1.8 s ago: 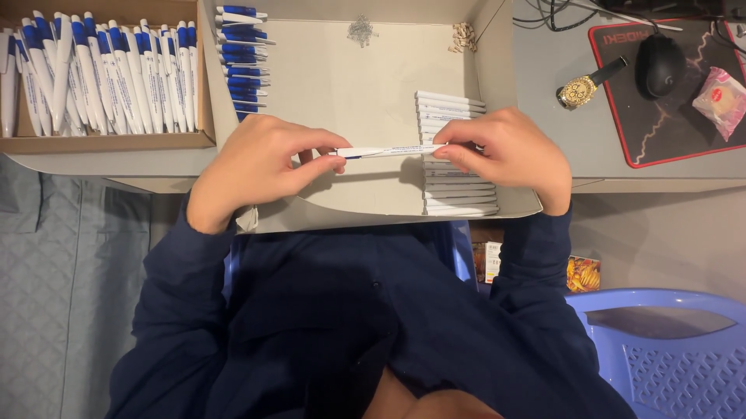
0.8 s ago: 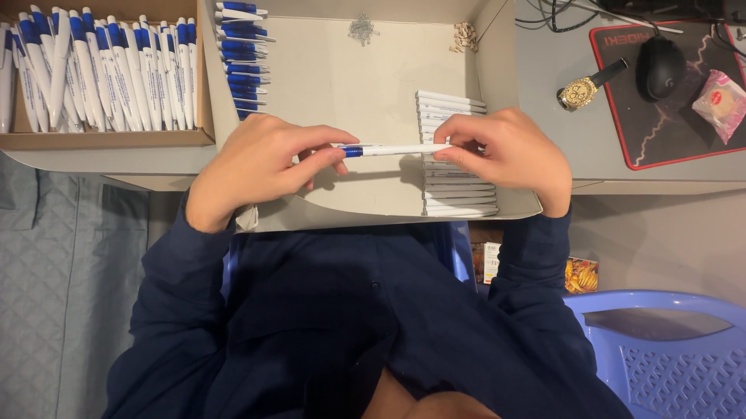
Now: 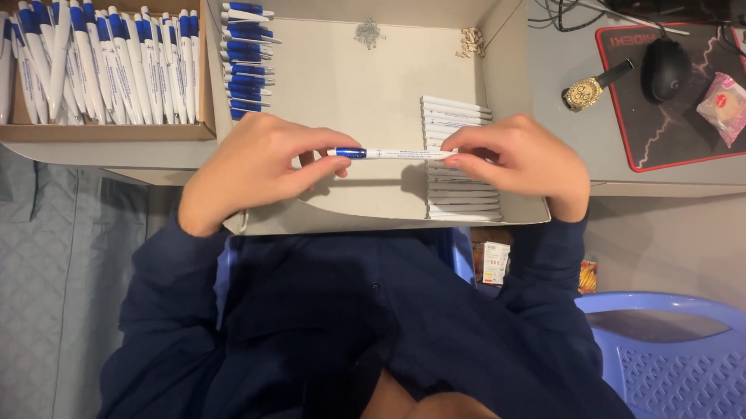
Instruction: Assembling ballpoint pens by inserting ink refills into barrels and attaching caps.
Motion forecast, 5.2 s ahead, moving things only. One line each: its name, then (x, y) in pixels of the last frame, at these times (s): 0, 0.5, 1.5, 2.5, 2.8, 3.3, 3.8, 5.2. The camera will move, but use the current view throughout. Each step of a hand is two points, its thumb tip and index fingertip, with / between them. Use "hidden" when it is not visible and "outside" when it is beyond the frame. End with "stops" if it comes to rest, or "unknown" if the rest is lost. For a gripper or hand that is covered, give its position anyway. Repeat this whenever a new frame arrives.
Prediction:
white ballpoint pen with blue cap: (393, 154) (387, 138) (387, 148) (386, 145) (387, 142) (393, 139) (386, 132) (384, 131)
left hand: (338, 161)/(357, 153) (338, 142)/(349, 132) (345, 168)/(354, 146) (342, 154)/(352, 156) (339, 147)/(348, 158) (339, 144)/(345, 153) (334, 140)/(341, 148) (334, 136)/(349, 136)
right hand: (454, 154)/(446, 159) (443, 144)/(441, 145) (446, 142)/(446, 151) (441, 147)/(443, 149) (441, 145)/(442, 146) (449, 137)/(440, 141) (441, 133)/(430, 136) (444, 132)/(431, 138)

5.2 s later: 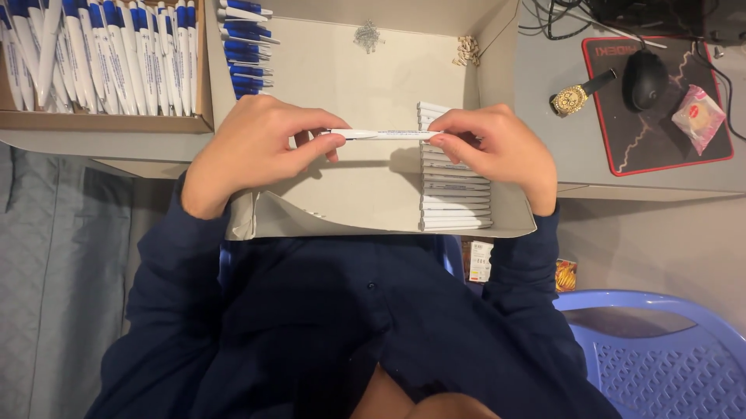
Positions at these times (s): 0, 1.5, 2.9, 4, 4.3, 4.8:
left hand: (333, 138)/(348, 139) (342, 166)/(351, 138) (342, 157)/(338, 157) (340, 150)/(334, 164) (342, 158)/(351, 144) (343, 153)/(354, 145)

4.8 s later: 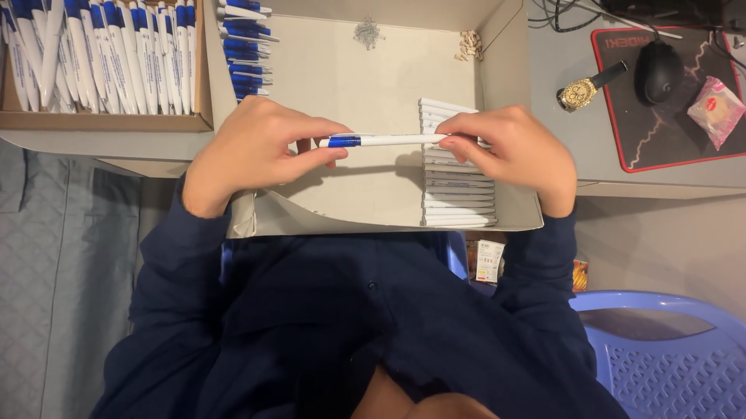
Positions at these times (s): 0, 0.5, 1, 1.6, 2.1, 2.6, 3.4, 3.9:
left hand: (340, 151)/(352, 142) (338, 153)/(348, 148) (343, 143)/(352, 144) (343, 151)/(347, 154) (347, 149)/(330, 172) (347, 150)/(347, 149) (339, 143)/(347, 136) (342, 145)/(354, 137)
right hand: (449, 137)/(437, 142) (444, 142)/(433, 146) (439, 142)/(434, 153) (435, 150)/(437, 161) (435, 151)/(436, 161) (435, 149)/(436, 160) (440, 146)/(443, 161) (439, 147)/(445, 161)

